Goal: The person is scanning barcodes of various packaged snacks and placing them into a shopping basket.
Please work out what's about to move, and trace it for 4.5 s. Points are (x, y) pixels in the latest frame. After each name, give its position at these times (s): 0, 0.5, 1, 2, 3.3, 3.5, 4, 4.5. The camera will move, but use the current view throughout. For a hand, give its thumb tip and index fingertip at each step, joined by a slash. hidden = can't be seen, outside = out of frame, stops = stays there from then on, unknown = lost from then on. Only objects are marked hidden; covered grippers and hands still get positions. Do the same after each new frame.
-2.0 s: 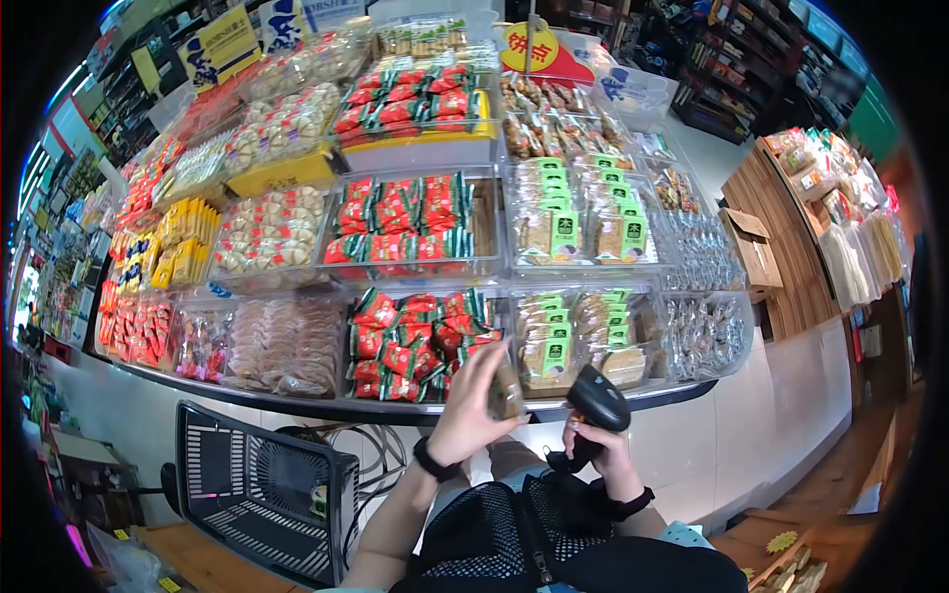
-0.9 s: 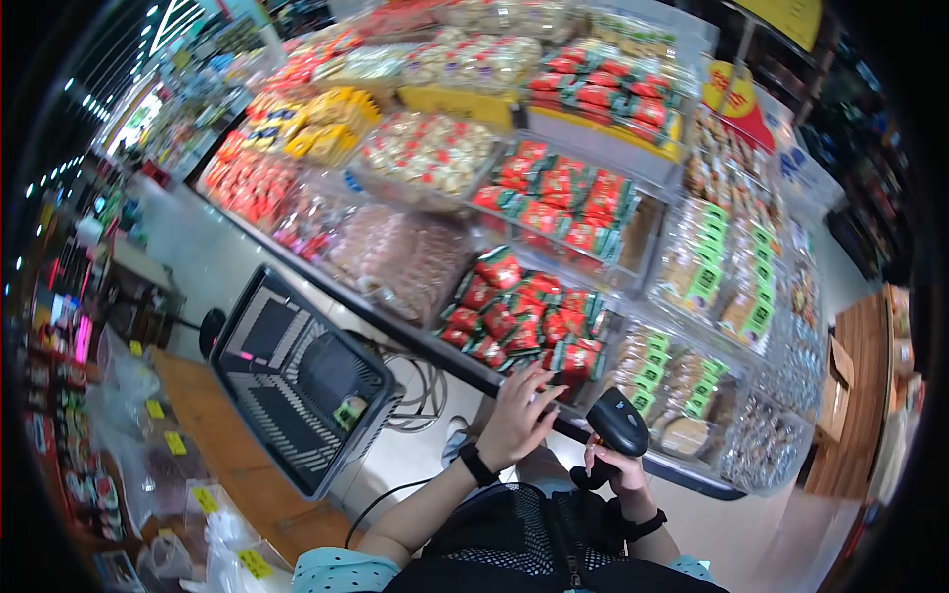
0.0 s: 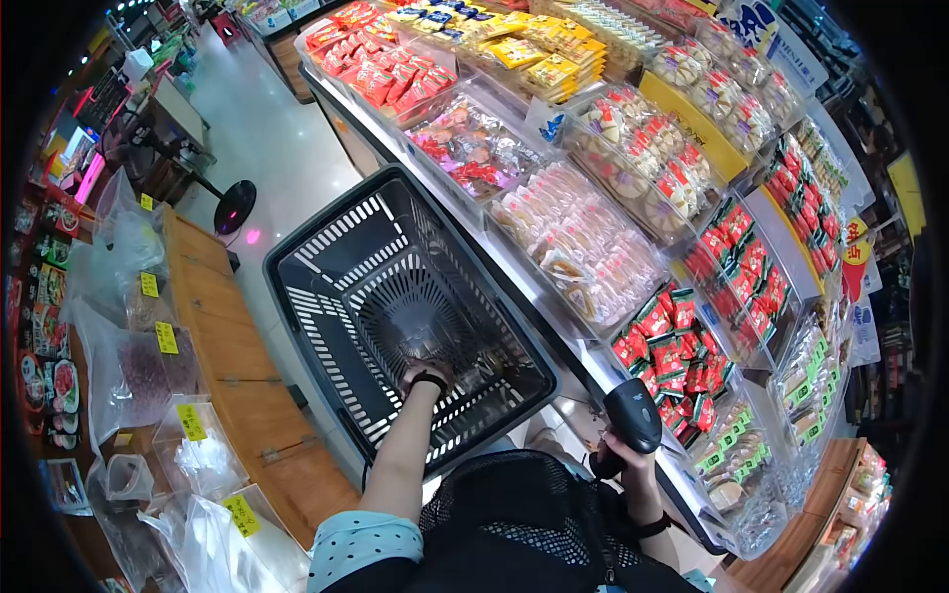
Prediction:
black handheld barcode scanner: (632, 420) (574, 398) (549, 406) (771, 470) (754, 505) (741, 494) (683, 446) (642, 420)
clear packet of round crackers: (427, 366) (442, 333) (438, 343) (732, 396) hidden hidden hidden hidden
small silver-backed snack packet: hidden hidden hidden hidden hidden hidden (484, 362) (430, 303)
left hand: (439, 386)/(435, 365) (432, 306)/(422, 306) (391, 386)/(417, 291) (733, 376)/(740, 384) (740, 439)/(765, 422) (627, 361)/(633, 333) (482, 390)/(478, 353) (441, 300)/(435, 295)
right hand: (606, 438)/(610, 428) (543, 414)/(551, 406) (509, 441)/(527, 378) (759, 477)/(757, 463) (749, 503)/(747, 491) (732, 495)/(731, 480) (658, 455)/(662, 438) (614, 436)/(617, 425)

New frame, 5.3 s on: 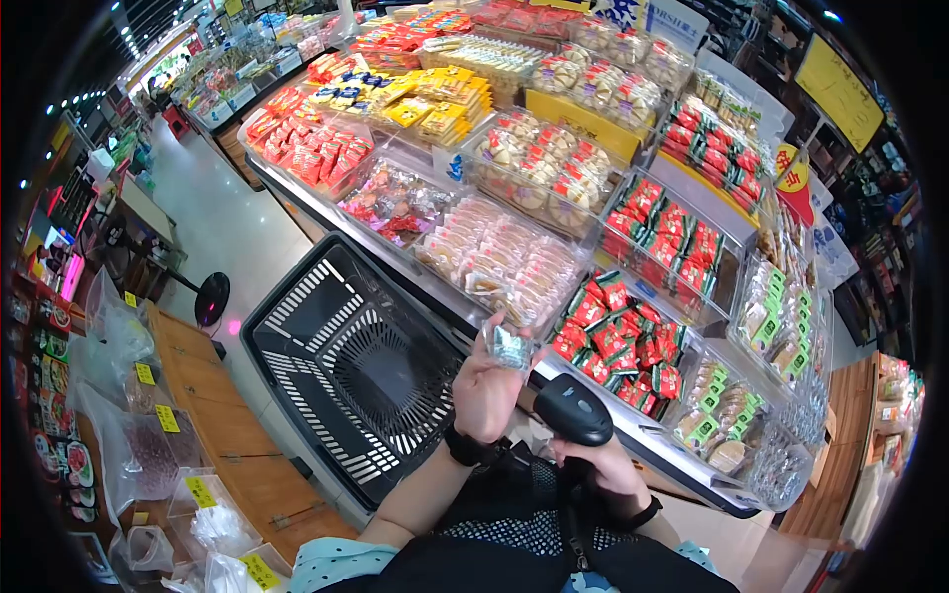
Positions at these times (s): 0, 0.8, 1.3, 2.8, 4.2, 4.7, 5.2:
black handheld barcode scanner: (572, 412) (760, 411) (787, 455) (798, 340) (755, 334) (612, 377) (507, 401)
small silver-backed snack packet: (510, 347) (769, 308) (805, 382) hidden hidden hidden hidden
left hand: (489, 359)/(502, 311) (780, 312)/(764, 276) (813, 395)/(808, 369) (798, 405)/(799, 387) (768, 375)/(766, 366) (652, 429)/(658, 409) (521, 457)/(520, 409)
right hand: (554, 448)/(556, 433) (738, 424)/(745, 395) (779, 448)/(779, 444) (712, 478)/(740, 443) (668, 496)/(659, 472) (638, 483)/(664, 435) (511, 462)/(503, 443)

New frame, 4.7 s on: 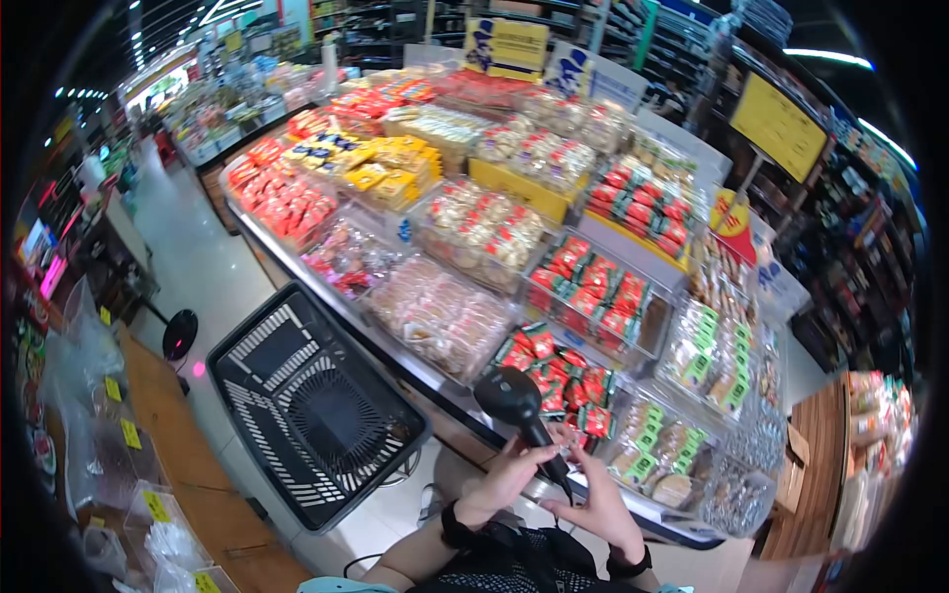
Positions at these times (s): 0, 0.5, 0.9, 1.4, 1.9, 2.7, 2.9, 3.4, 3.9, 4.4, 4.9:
black handheld barcode scanner: (513, 403) (426, 427) (418, 405) (423, 398) (445, 406) (646, 497) (681, 514) (731, 532) (730, 530) (741, 545) (694, 557)
small silver-backed snack packet: hidden hidden hidden hidden (362, 423) (451, 396) (601, 448) (720, 498) (719, 499) (749, 484) (758, 474)
left hand: (553, 450)/(560, 433) (434, 473)/(436, 434) (325, 381)/(318, 375) (395, 427)/(375, 400) (362, 413)/(364, 408) (439, 390)/(451, 374) (595, 424)/(616, 432) (719, 485)/(730, 488) (722, 494)/(725, 497) (752, 475)/(748, 478) (758, 486)/(763, 465)
right hand: (549, 503)/(572, 459) (431, 483)/(424, 466) (412, 453)/(410, 438) (420, 438)/(425, 423) (445, 445)/(457, 423) (641, 522)/(652, 495) (678, 534)/(688, 511) (724, 552)/(734, 537) (725, 552)/(735, 535) (735, 567)/(742, 553) (694, 577)/(694, 569)

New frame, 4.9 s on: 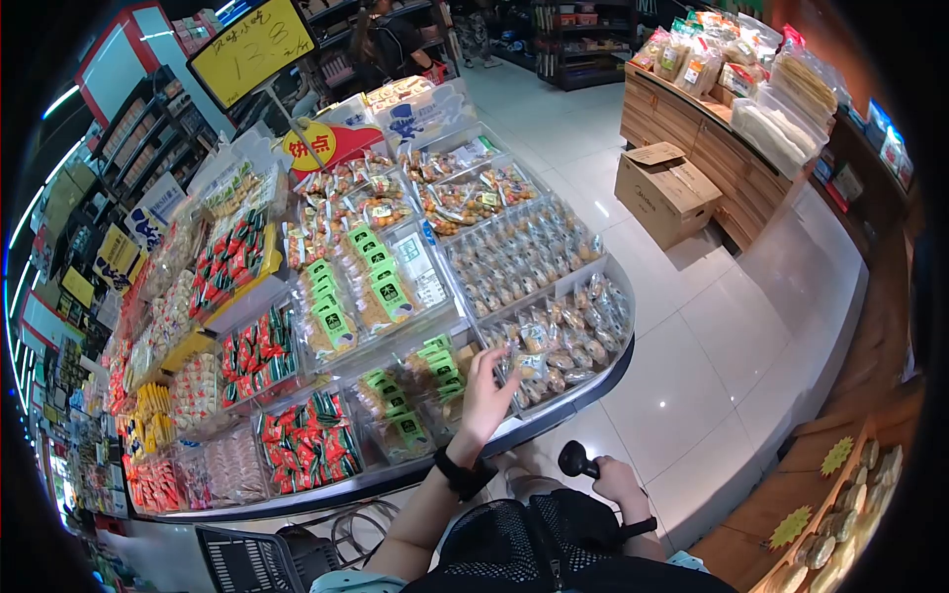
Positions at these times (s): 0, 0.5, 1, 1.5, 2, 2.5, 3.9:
black handheld barcode scanner: (575, 461) (591, 470) (603, 477) (558, 480) (424, 540) (383, 564) (437, 530)
small silver-backed snack packet: (504, 366) (528, 345) (510, 363) (341, 465) outside outside hidden
left hand: (521, 378)/(503, 347) (537, 383)/(540, 341) (521, 387)/(519, 353) (315, 465)/(338, 452) outside/(244, 585) outside outside/(227, 591)
right hand: (599, 479)/(595, 466) (606, 530)/(610, 531) (598, 503)/(601, 493) (556, 500)/(563, 497) (411, 544)/(418, 535) (373, 580)/(377, 571) (446, 547)/(452, 537)

